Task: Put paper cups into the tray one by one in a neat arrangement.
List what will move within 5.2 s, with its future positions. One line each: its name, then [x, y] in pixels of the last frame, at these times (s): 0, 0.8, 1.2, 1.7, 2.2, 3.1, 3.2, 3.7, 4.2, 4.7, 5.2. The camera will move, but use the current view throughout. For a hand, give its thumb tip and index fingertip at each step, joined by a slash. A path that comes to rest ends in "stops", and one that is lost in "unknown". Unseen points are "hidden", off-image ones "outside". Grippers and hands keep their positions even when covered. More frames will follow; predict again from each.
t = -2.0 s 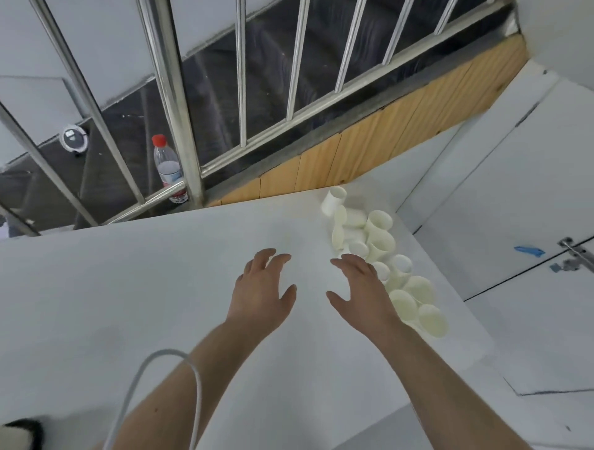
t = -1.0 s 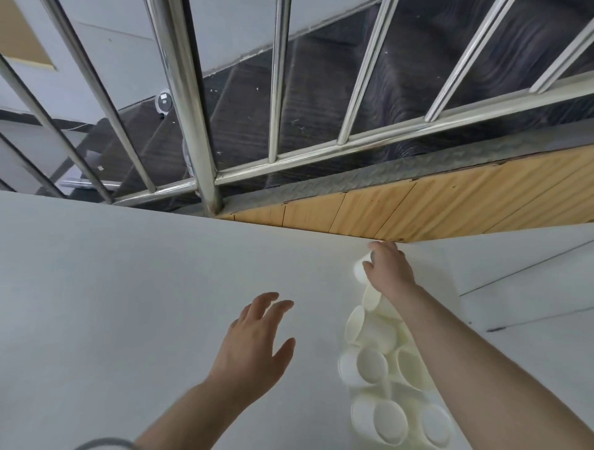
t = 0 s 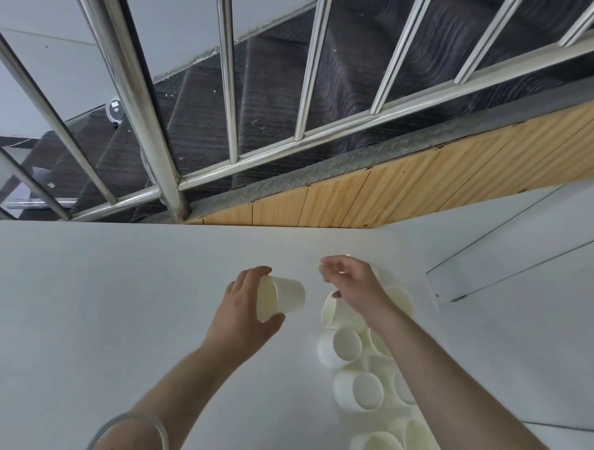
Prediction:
white paper cup: [279, 296] [256, 308] [247, 317] [237, 323] [121, 405] outside outside outside outside outside outside
white paper cup: [333, 277] [321, 266] [298, 289] [287, 295] [219, 369] outside outside outside outside outside outside
left hand: [283, 312]/[268, 266] [259, 319]/[260, 273] [247, 328]/[249, 283] [242, 334]/[240, 290] [124, 423]/[122, 354] outside outside outside outside outside outside
right hand: [321, 265]/[321, 261] [337, 264]/[326, 255] [307, 283]/[303, 269] [286, 308]/[273, 276] [209, 391]/[199, 337] outside outside outside outside outside outside

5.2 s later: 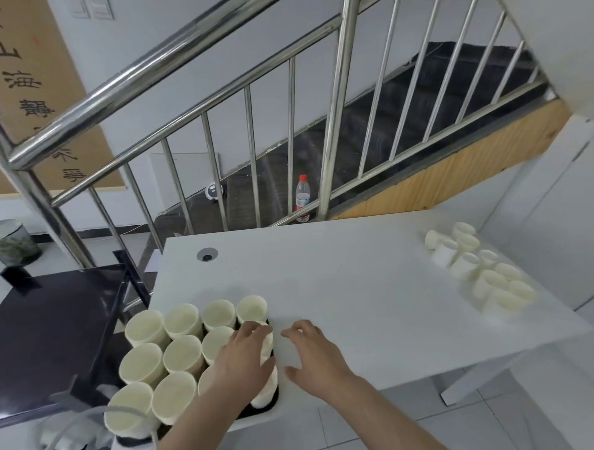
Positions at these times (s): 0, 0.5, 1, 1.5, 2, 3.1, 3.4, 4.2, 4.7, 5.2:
white paper cup: [445, 251] [445, 251] [445, 251] [445, 251] [444, 253] [426, 248] [421, 249] [410, 252] [409, 253] [411, 249]
white paper cup: [434, 240] [434, 240] [434, 240] [434, 240] [434, 240] [440, 235] [434, 239] [425, 252] stops
left hand: [275, 349]/[274, 319] [425, 328]/[420, 303] [456, 274]/[450, 257] [450, 254]/[440, 240] [444, 252]/[431, 239] [434, 250]/[414, 234] [429, 248]/[411, 231] [415, 257]/[402, 238] [415, 258]/[404, 239] [415, 255]/[406, 234]
right hand: [285, 360]/[282, 325] [439, 338]/[431, 308] [471, 288]/[466, 268] [461, 245]/[458, 233] [448, 250]/[442, 242] [435, 230]/[433, 225] [428, 232]/[429, 226] [439, 243]/[422, 236] [430, 258]/[419, 242] [433, 255]/[417, 235]

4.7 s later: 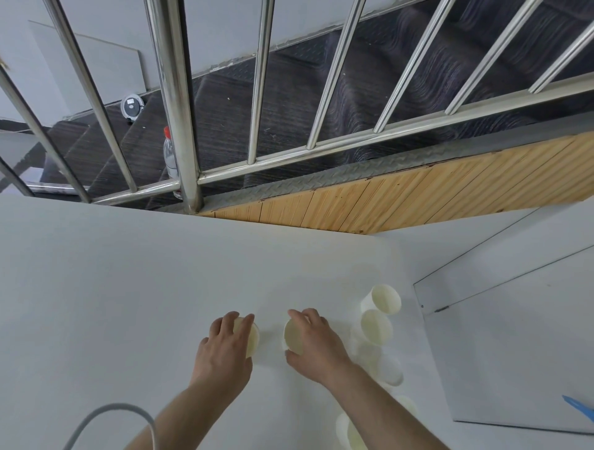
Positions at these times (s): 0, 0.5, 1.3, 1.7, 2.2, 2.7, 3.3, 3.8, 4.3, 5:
white paper cup: [246, 337] [229, 347] outside outside outside outside outside outside outside hidden
white paper cup: [297, 336] [278, 348] outside outside outside outside outside outside outside hidden
left hand: [249, 350]/[252, 307] [230, 362]/[239, 312] outside outside outside outside outside outside outside outside
right hand: [286, 350]/[290, 309] [274, 363]/[270, 312] outside outside outside outside outside outside outside outside

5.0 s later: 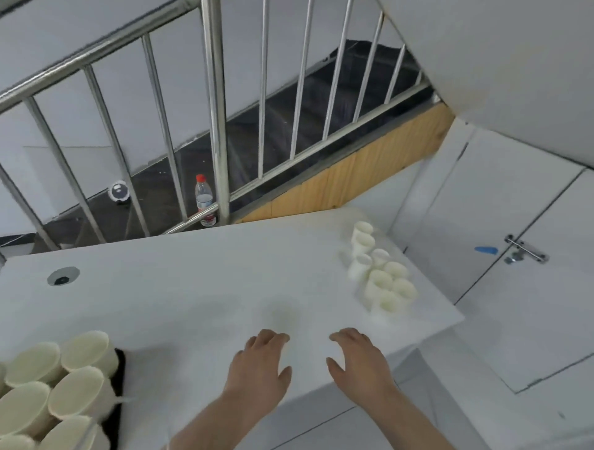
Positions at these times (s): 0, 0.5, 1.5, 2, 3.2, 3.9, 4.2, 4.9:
white paper cup: [363, 231] [363, 231] [363, 229] [350, 228] [328, 260] [300, 275] [278, 292] [192, 374]
white paper cup: [363, 245] [363, 245] [363, 245] [363, 245] [357, 243] [331, 265] [318, 281] [250, 356]
left hand: [291, 354]/[292, 323] [361, 285]/[357, 266] [362, 242]/[352, 228] [356, 242]/[341, 226] [339, 256]/[326, 240] [308, 271]/[301, 249] [285, 289]/[278, 263] [198, 385]/[190, 339]
right hand: [326, 349]/[325, 326] [380, 289]/[379, 273] [362, 230]/[362, 217] [349, 226]/[347, 210] [358, 242]/[349, 229] [329, 267]/[324, 244] [310, 285]/[309, 259] [235, 373]/[234, 327]

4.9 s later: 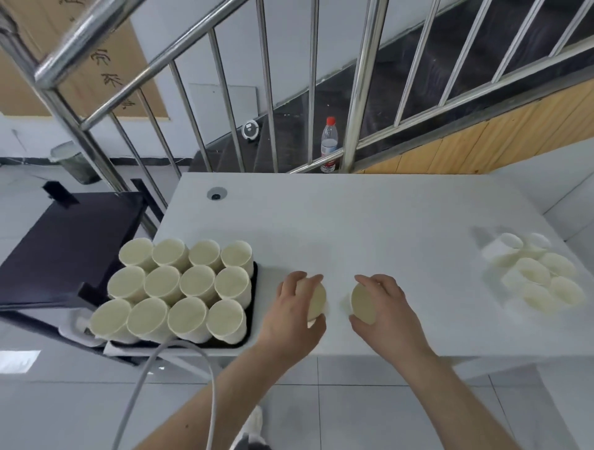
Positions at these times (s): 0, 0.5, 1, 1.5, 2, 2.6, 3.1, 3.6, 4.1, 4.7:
white paper cup: [312, 300] [200, 250] [211, 242] [215, 251] [214, 256] [203, 252] [203, 252] hidden hidden hidden
white paper cup: [365, 302] [248, 252] [237, 243] [236, 253] [239, 260] [231, 255] [231, 255] hidden hidden hidden
white paper cup: [502, 248] [502, 248] [502, 248] [502, 248] [502, 248] [502, 248] [502, 248] [502, 248] [503, 244] [471, 236]
left hand: [321, 311]/[319, 270] [190, 255]/[191, 221] [199, 243]/[204, 214] [208, 251]/[209, 221] [208, 252]/[210, 233] [256, 258]/[261, 238] [408, 274]/[410, 252] [492, 256]/[491, 233] [515, 248]/[517, 231] [486, 229]/[483, 211]
right hand: [353, 313]/[357, 272] [230, 259]/[239, 222] [220, 246]/[230, 216] [216, 252]/[230, 222] [219, 256]/[234, 239] [293, 271]/[302, 245] [439, 290]/[447, 263] [520, 277]/[528, 254] [542, 260]/[548, 242] [523, 248]/[524, 234]

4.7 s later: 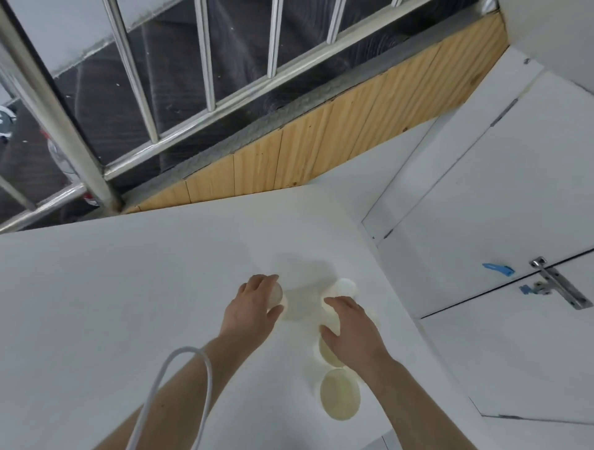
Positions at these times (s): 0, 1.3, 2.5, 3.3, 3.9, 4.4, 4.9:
white paper cup: [274, 299] [243, 322] [269, 303] [240, 322] [225, 349] outside outside
white paper cup: [341, 291] [333, 295] [294, 297] [276, 314] [258, 346] outside outside
left hand: [280, 300]/[276, 271] [250, 338]/[239, 298] [279, 320]/[270, 275] [239, 332]/[242, 291] [220, 370]/[219, 315] outside outside
right hand: [320, 322]/[324, 294] [330, 298]/[337, 269] [279, 291]/[283, 284] [265, 333]/[266, 286] [253, 361]/[248, 310] outside outside

